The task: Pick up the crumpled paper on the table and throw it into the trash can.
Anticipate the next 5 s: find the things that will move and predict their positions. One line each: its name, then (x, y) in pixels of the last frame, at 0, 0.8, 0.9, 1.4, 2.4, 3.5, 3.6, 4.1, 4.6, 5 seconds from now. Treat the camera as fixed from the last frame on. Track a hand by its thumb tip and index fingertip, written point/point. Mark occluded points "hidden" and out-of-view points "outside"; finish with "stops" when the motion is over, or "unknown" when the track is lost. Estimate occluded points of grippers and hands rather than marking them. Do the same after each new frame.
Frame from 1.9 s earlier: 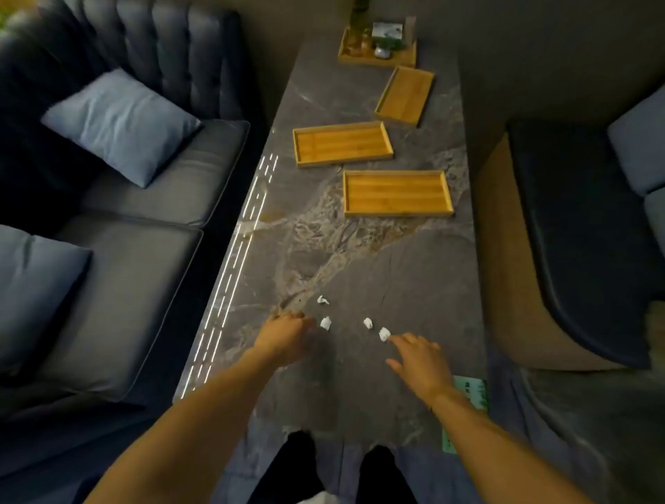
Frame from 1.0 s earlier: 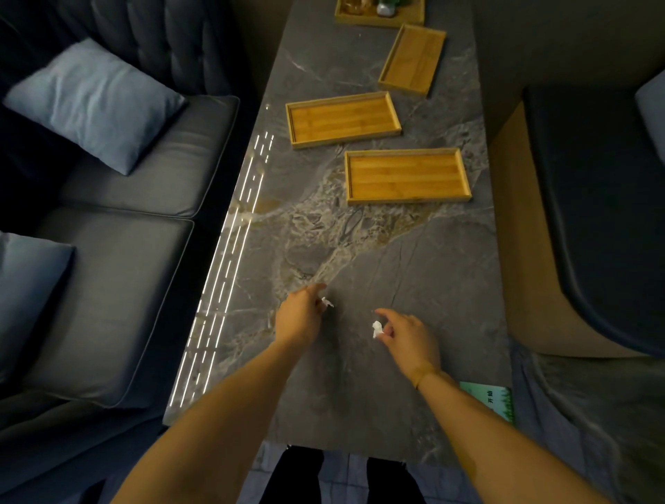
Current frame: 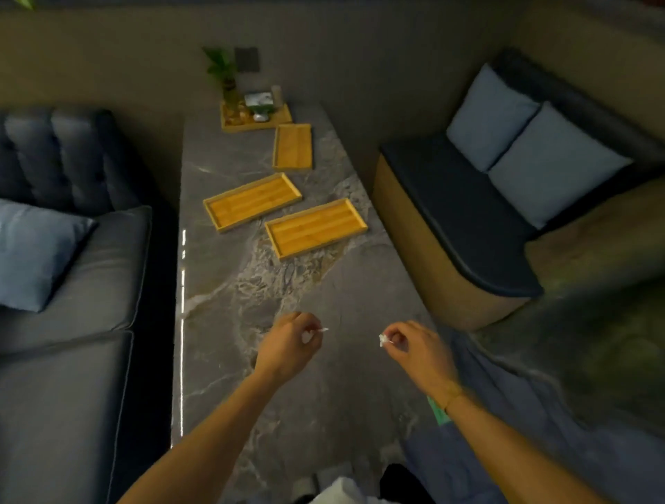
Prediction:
crumpled white paper scraps: (314, 334) outside outside outside outside outside outside outside outside outside
crumpled white paper wads: (384, 340) outside outside outside outside outside outside outside outside outside
left hand: (323, 333)/(323, 331) outside outside outside outside outside outside outside outside outside
right hand: (386, 343)/(389, 342) outside outside outside outside outside outside outside outside outside

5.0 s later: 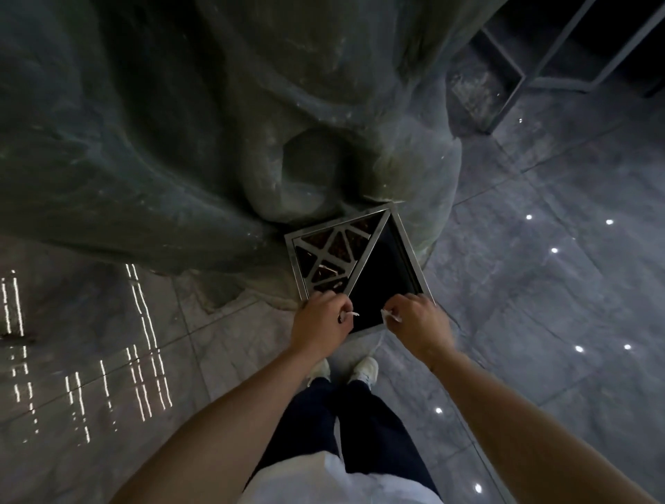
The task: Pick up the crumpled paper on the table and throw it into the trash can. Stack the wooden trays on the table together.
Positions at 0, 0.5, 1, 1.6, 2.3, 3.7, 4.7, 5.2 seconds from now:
left hand: (352, 312)/(350, 309) (356, 298)/(350, 289) (324, 306)/(314, 290) (26, 470)/(12, 420) outside outside outside outside
right hand: (388, 314)/(386, 305) (379, 302)/(382, 286) (373, 294)/(371, 272) (140, 381)/(123, 328) outside outside outside outside

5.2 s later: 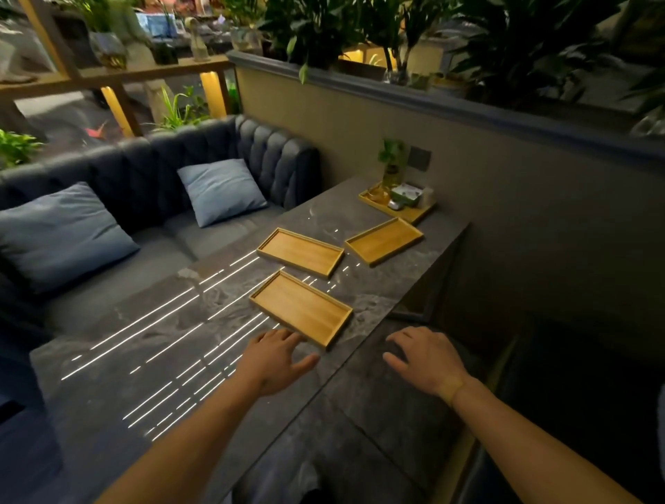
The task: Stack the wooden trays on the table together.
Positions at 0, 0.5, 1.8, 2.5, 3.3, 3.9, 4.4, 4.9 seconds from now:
rectangular wooden tray: (301, 308) (301, 308) (304, 304) (302, 245) (304, 248) (310, 280) (311, 290) (310, 290)
left hand: (317, 351)/(307, 335) (288, 305)/(279, 300) (300, 322)/(288, 322) (299, 259)/(290, 259) (305, 260)/(289, 262) (302, 295)/(290, 292) (301, 303)/(294, 298) (297, 301)/(293, 300)
right hand: (382, 349)/(385, 333) (335, 291)/(338, 283) (325, 298)/(311, 289) (321, 237)/(309, 232) (320, 243)/(311, 237) (329, 277)/(326, 272) (333, 287)/(328, 282) (332, 286)/(327, 282)

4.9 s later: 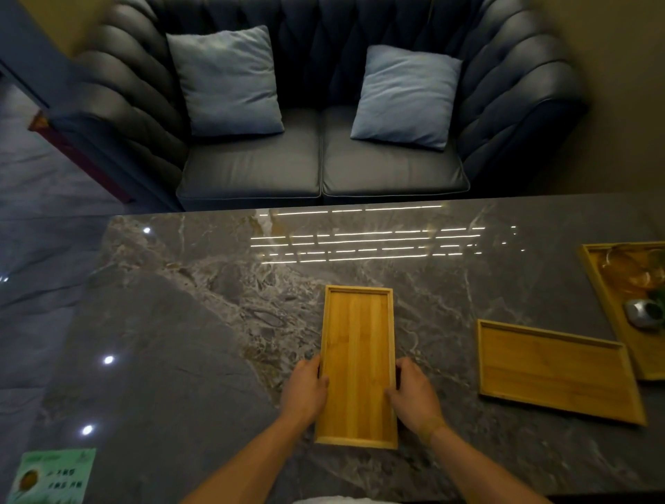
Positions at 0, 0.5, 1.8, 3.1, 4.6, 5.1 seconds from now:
rectangular wooden tray: (558, 371) (558, 371) (541, 376) (357, 371) (360, 363) (359, 362)
left hand: (327, 369)/(328, 356) (331, 352)/(322, 340) (495, 353)/(495, 347) (320, 385)/(318, 390) (343, 450)/(347, 431) (350, 426)/(351, 432)
right hand: (389, 384)/(389, 371) (402, 377)/(411, 362) (572, 395)/(583, 391) (387, 356)/(384, 339) (355, 311)/(353, 280) (349, 300)/(350, 280)

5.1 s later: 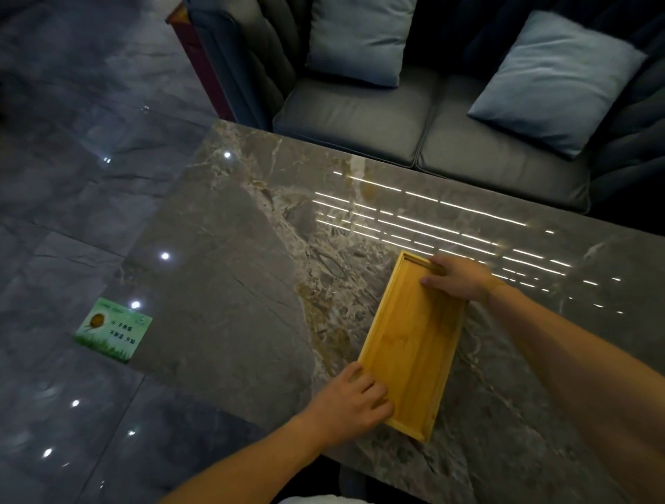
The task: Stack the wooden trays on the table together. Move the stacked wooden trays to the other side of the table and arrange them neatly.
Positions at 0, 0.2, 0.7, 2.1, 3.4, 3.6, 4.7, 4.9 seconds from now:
rectangular wooden tray: (412, 343) (414, 343) (411, 346) (415, 351) outside outside outside outside
left hand: (385, 399)/(383, 405) (388, 400)/(388, 404) (389, 422)/(393, 393) (394, 340)/(395, 321) outside outside outside outside
right hand: (422, 277)/(428, 258) (420, 277)/(429, 258) (430, 261)/(453, 235) (436, 362)/(443, 350) outside outside outside outside

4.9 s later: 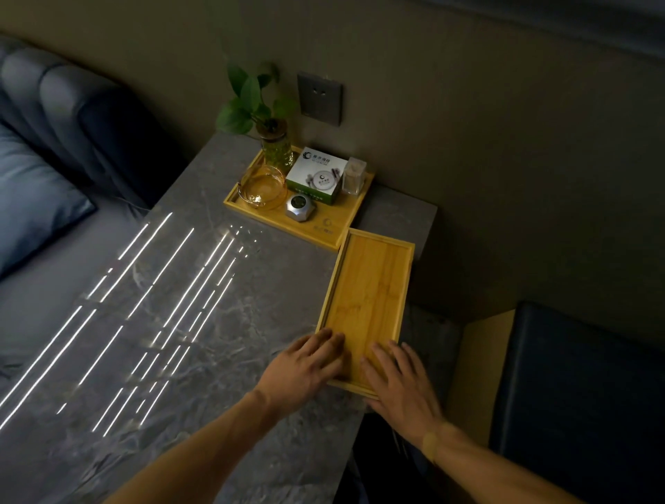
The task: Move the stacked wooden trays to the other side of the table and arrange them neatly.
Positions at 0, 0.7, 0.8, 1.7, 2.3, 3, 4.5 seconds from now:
rectangular wooden tray: (366, 309) (375, 268) (378, 261) (384, 232) stops
left hand: (332, 373)/(340, 359) (328, 342)/(347, 308) (330, 333)/(348, 301) (346, 283)/(359, 264) (381, 296)/(388, 254) (375, 295)/(388, 262) (332, 288)/(349, 249)
right hand: (373, 418)/(368, 369) (376, 359)/(374, 315) (376, 352)/(376, 309) (376, 315)/(376, 278) (399, 252)/(418, 239) (394, 270)/(424, 236) (380, 313)/(401, 262)

